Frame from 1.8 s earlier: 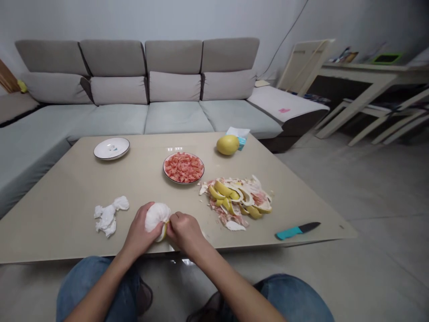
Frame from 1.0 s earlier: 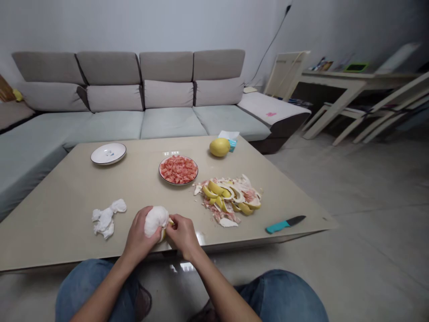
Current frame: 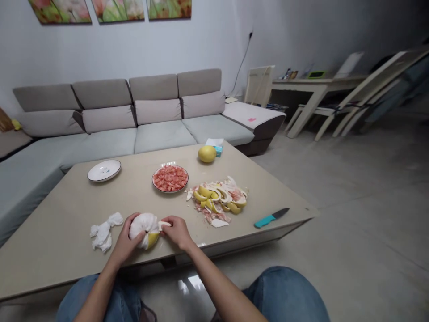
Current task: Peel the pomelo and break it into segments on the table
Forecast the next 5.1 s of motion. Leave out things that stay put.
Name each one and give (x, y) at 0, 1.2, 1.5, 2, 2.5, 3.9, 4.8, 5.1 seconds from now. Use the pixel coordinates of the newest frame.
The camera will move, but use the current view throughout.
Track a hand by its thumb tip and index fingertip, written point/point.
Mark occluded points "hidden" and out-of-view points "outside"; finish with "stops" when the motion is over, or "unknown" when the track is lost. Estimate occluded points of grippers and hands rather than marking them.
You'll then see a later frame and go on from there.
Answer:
partly peeled white pomelo: (144, 230) (136, 235) (140, 235) (139, 234) (137, 234) (135, 236) (139, 232) (143, 232)
yellow pomelo rind strip: (164, 224) (158, 225) (158, 231) (152, 240) (153, 247) (215, 183) (220, 189) (220, 189)
left hand: (143, 228)/(139, 214) (134, 224)/(136, 221) (138, 229)/(142, 222) (135, 227)/(138, 217) (141, 234)/(139, 222) (141, 234)/(137, 223) (138, 226)/(136, 218) (142, 228)/(142, 217)
right hand: (165, 226)/(159, 224) (155, 224)/(151, 227) (152, 236)/(149, 225) (150, 233)/(147, 236) (148, 234)/(144, 234) (207, 192)/(200, 182) (147, 242)/(150, 224) (147, 242)/(151, 231)

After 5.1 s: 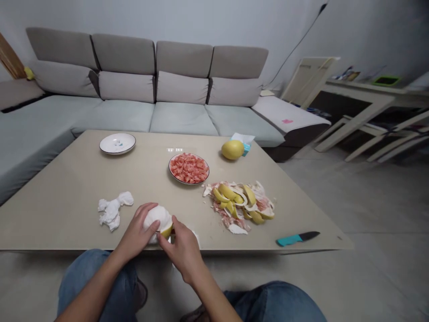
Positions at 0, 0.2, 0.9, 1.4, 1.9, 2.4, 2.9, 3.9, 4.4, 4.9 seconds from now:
partly peeled white pomelo: (158, 223) (159, 224) (164, 226) (163, 224) (161, 218) (149, 211) (149, 211) (153, 211) (156, 211) (147, 212)
left hand: (157, 219)/(158, 205) (161, 224)/(161, 208) (167, 227)/(167, 211) (163, 223)/(163, 206) (162, 221)/(168, 214) (155, 219)/(153, 215) (154, 224)/(151, 223) (155, 218)/(155, 206) (158, 215)/(159, 200) (150, 210)/(146, 195)
right hand: (161, 234)/(165, 222) (165, 233)/(166, 227) (176, 231)/(171, 220) (177, 233)/(169, 220) (172, 222)/(170, 225) (168, 224)/(162, 211) (154, 228)/(153, 225) (159, 219)/(165, 213) (166, 222)/(165, 210) (166, 216)/(160, 208)

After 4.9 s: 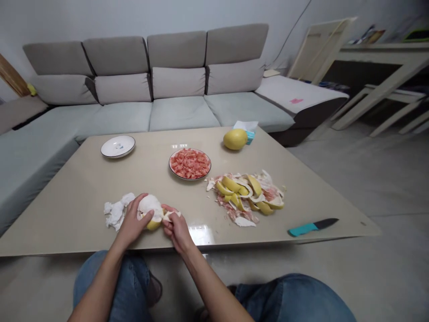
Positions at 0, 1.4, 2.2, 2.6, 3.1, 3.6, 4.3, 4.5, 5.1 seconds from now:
partly peeled white pomelo: (149, 212) (152, 216) (152, 216) (152, 220) (152, 219) (152, 224) (153, 223) (155, 224) (155, 228)
small white peel piece: (172, 215) (266, 218) stops
curled pomelo rind strip: hidden hidden hidden hidden hidden (162, 221) (166, 214) (174, 211) (175, 224)
left hand: (151, 210)/(147, 195) (153, 212)/(151, 201) (155, 213)/(153, 200) (153, 217)/(150, 204) (152, 217)/(147, 202) (155, 223)/(151, 209) (156, 225)/(154, 209) (157, 226)/(156, 209) (156, 234)/(159, 214)
right hand: (167, 215)/(162, 207) (159, 221)/(162, 215) (165, 212)/(164, 214) (163, 219)/(160, 215) (167, 220)/(158, 218) (165, 227)/(160, 211) (165, 216)/(160, 211) (167, 211)/(166, 211) (168, 221)/(167, 217)

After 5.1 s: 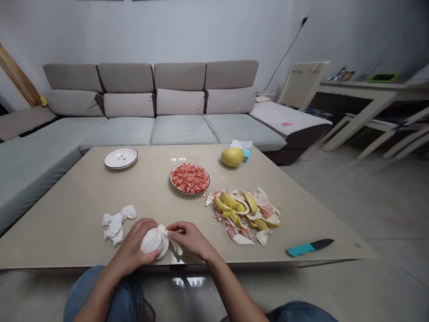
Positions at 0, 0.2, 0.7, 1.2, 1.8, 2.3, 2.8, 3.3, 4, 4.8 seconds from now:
partly peeled white pomelo: (155, 242) (155, 242) (151, 242) (150, 234) (149, 232) (151, 233) (152, 233) (145, 232) (148, 236) (142, 234)
curled pomelo rind strip: (175, 239) (173, 236) (208, 213) (210, 202) (207, 207) stops
thin pale peel strip: hidden hidden (199, 220) (200, 224) (202, 229) stops
left hand: (155, 248)/(159, 228) (154, 248)/(158, 227) (153, 247)/(154, 227) (151, 234)/(149, 220) (150, 230)/(146, 214) (151, 231)/(149, 215) (151, 233)/(151, 216) (142, 225)/(142, 214) (149, 234)/(147, 214) (134, 224)/(142, 212)
right hand: (168, 235)/(167, 232) (167, 229)/(166, 230) (202, 208)/(198, 202) (211, 211)/(211, 200) (158, 238)/(162, 225) (167, 236)/(163, 223) (172, 228)/(168, 225) (193, 214)/(190, 210) (166, 232)/(161, 237) (178, 224)/(172, 230)

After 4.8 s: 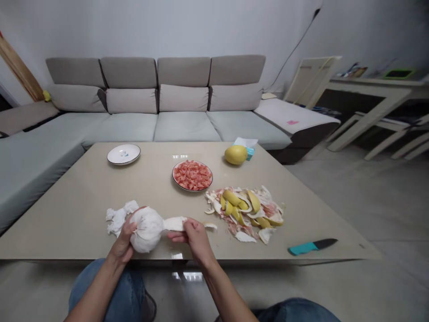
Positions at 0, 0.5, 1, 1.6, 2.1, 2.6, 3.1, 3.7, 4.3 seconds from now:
partly peeled white pomelo: (145, 229) (129, 224) (130, 220) (134, 219) (136, 220) (137, 223) (144, 219) (155, 214) (162, 213)
pile of pomelo peels: (245, 211) (245, 211) (245, 211) (245, 210) (248, 209) (254, 208) (267, 207) (258, 203) (258, 203)
wide white pith strip: (174, 224) (164, 227) (237, 198) stops
left hand: (137, 219)/(145, 208) (117, 214)/(142, 205) (120, 213)/(132, 203) (127, 214)/(132, 205) (132, 217)/(135, 206) (135, 221)/(135, 208) (140, 216)/(141, 206) (152, 212)/(158, 204) (155, 207)/(169, 209)
right hand: (181, 220)/(175, 225) (172, 225)/(166, 226) (220, 212)/(212, 206) (240, 208)/(234, 201) (226, 208)/(226, 193) (220, 206)/(217, 206) (226, 205)/(217, 201) (175, 213)/(170, 204) (175, 219)/(172, 216)

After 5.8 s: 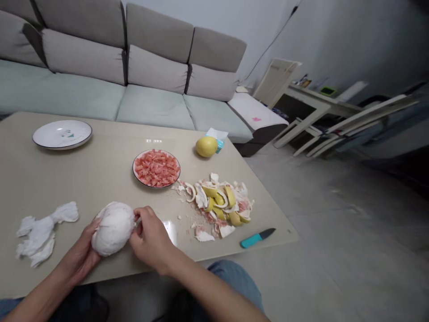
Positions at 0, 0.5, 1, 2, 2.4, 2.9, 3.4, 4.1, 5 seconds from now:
partly peeled white pomelo: (113, 228) (105, 228) (107, 229) (110, 229) (96, 226) (105, 216) (117, 219) (120, 226) (114, 231)
left hand: (107, 215)/(113, 206) (98, 218)/(98, 207) unknown
right hand: (133, 230)/(130, 216) (131, 224)/(129, 227) (145, 210)/(135, 206) (128, 236)/(130, 238) (113, 231)/(122, 234) (119, 230)/(124, 208) (124, 225)/(127, 203) (138, 221)/(136, 225) (133, 226)/(124, 228)

